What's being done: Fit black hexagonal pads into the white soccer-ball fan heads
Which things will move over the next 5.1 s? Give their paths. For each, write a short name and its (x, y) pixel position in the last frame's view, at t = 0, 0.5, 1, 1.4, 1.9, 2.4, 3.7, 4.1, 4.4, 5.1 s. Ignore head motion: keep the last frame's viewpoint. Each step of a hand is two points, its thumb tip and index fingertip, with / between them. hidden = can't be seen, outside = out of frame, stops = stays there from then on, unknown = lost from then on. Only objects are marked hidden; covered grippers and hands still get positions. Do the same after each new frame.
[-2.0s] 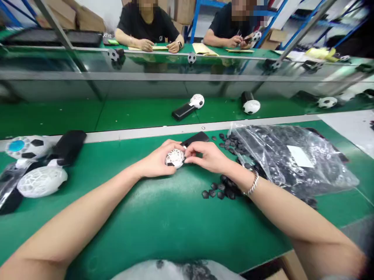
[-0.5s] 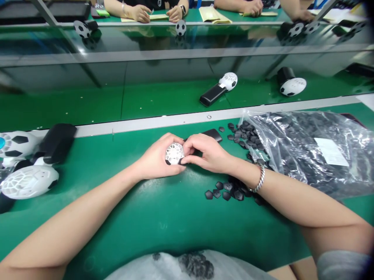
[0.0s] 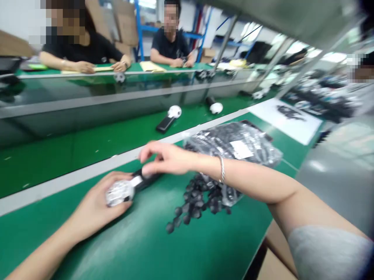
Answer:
soccer-ball handheld fan: (123, 191) (117, 131) (140, 147) stops
soccer-ball handheld fan: (215, 107) (220, 102) (216, 155) (123, 184) (114, 186) (117, 191) (129, 199) stops
left hand: (128, 193)/(128, 176) (121, 137)/(102, 124) (174, 171)/(179, 144) (120, 198)/(115, 182) (112, 203)/(104, 192) (109, 206)/(106, 185) (128, 214)/(126, 182) (131, 213)/(127, 183) stops
right hand: (146, 161)/(147, 154) (214, 108)/(219, 103) (211, 166)/(209, 149) (210, 167)/(218, 153) (201, 154)/(202, 145) (173, 155)/(173, 153) (139, 218)/(133, 219) (136, 220)/(131, 220) (134, 216)/(133, 218) (133, 216)/(131, 197)

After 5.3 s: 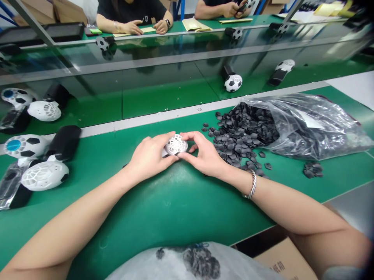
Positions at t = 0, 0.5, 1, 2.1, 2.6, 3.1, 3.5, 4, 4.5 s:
soccer-ball handheld fan: (176, 145) (175, 149) (177, 151) (177, 154) (174, 151) (175, 153) stops
black hexagonal pad: hidden hidden hidden hidden (200, 145) (193, 148) (191, 152) (186, 160) hidden
left hand: (177, 155)/(176, 134) (161, 150)/(181, 136) (166, 154)/(183, 137) (186, 169)/(184, 140) (181, 163)/(184, 142) (178, 166)/(187, 145) (173, 167)/(189, 146) (184, 166)/(187, 145) (185, 162)/(191, 148)
right hand: (180, 153)/(181, 139) (203, 153)/(202, 151) (190, 157)/(188, 157) (199, 136)/(200, 136) (200, 149)/(199, 147) (192, 155)/(190, 148) (194, 153)/(189, 151) (188, 160)/(188, 161) (183, 161)/(188, 160)

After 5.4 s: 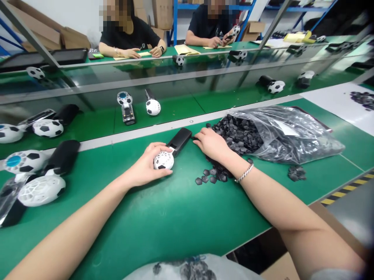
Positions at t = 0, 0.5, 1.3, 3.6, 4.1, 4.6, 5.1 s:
soccer-ball handheld fan: (165, 159) (157, 152) (158, 162) (77, 121) stops
soccer-ball fan with open handle: (153, 105) (153, 105) (153, 105) hidden hidden (122, 164) (83, 192)
soccer-ball fan with open handle: (10, 132) (10, 132) (10, 132) (10, 132) (62, 120) outside outside
left hand: (171, 172)/(170, 152) (163, 163)/(163, 147) (165, 170)/(171, 151) (117, 109)/(103, 99) (95, 129)/(94, 116) outside outside
right hand: (195, 141)/(196, 140) (192, 141)/(190, 141) (177, 162)/(175, 163) unknown

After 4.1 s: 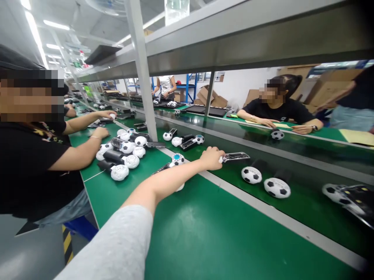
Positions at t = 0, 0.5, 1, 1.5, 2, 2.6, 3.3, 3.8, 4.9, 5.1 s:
soccer-ball fan with open handle: hidden (237, 218) (205, 211) (226, 208) stops
soccer-ball fan with open handle: (225, 158) (149, 162) (156, 159) (156, 159) (156, 159) (156, 159) (156, 159) hidden hidden hidden
soccer-ball fan with open handle: (169, 135) (169, 135) (169, 135) (179, 139) (185, 142) (201, 186) (193, 183) stops
soccer-ball fan with open handle: (178, 141) (178, 141) (178, 141) (178, 141) (191, 145) (345, 251) hidden outside outside outside
left hand: (218, 165)/(224, 157) (148, 168)/(151, 161) (170, 150)/(170, 138) (182, 145)/(181, 140) (186, 150)/(188, 141) (198, 194)/(205, 183) (255, 270)/(287, 267) (279, 278)/(295, 247) outside/(306, 266) (282, 262)/(309, 256)

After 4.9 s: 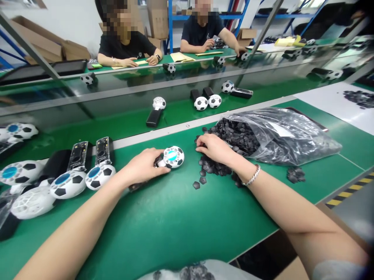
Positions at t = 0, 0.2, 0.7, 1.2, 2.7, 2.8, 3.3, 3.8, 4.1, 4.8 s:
soccer-ball fan with open handle: (172, 157) (169, 157) (170, 165) (179, 153) (175, 157) (172, 149) (177, 156) (177, 156) (179, 155) (176, 157)
black hexagonal pad: hidden hidden hidden (195, 147) (190, 154) (189, 153) (182, 165) hidden hidden hidden
left hand: (168, 169)/(168, 152) (158, 163)/(165, 147) (157, 179)/(167, 151) (166, 167)/(173, 145) (166, 156)/(169, 143) (164, 148)/(166, 138) (174, 169)/(177, 145) (177, 167)/(177, 146) (178, 166)/(177, 149) (161, 155)/(179, 147)
right hand: (197, 148)/(199, 148) (198, 145)/(195, 143) (199, 145)/(195, 145) (197, 147)/(195, 148) (192, 155)/(191, 155) (192, 154)/(191, 155) (185, 165)/(185, 165) (181, 165)/(185, 159) (181, 166)/(185, 154) (199, 143)/(198, 145)

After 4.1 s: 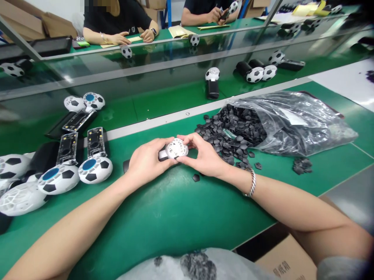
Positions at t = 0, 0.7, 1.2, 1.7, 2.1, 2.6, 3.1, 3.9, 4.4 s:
soccer-ball fan with open handle: (176, 149) (172, 151) (173, 151) (173, 150) (171, 152) (173, 151) (172, 150) (170, 150) (167, 152)
black hexagonal pad: hidden hidden (190, 143) (182, 156) (183, 152) (184, 153) (176, 160) hidden hidden
left hand: (175, 159)/(174, 141) (157, 148)/(176, 139) (171, 158)/(179, 137) (181, 156)/(180, 157) (176, 168)/(176, 140) (177, 165)/(177, 139) (176, 162)/(176, 139) (174, 165)/(177, 140) (173, 164)/(177, 144)
right hand: (178, 160)/(183, 146) (198, 133)/(198, 135) (190, 143)/(190, 141) (183, 159)/(180, 154) (186, 154)/(182, 153) (187, 152)/(184, 153) (179, 159)/(182, 159) (198, 123)/(197, 123) (187, 150)/(185, 151)

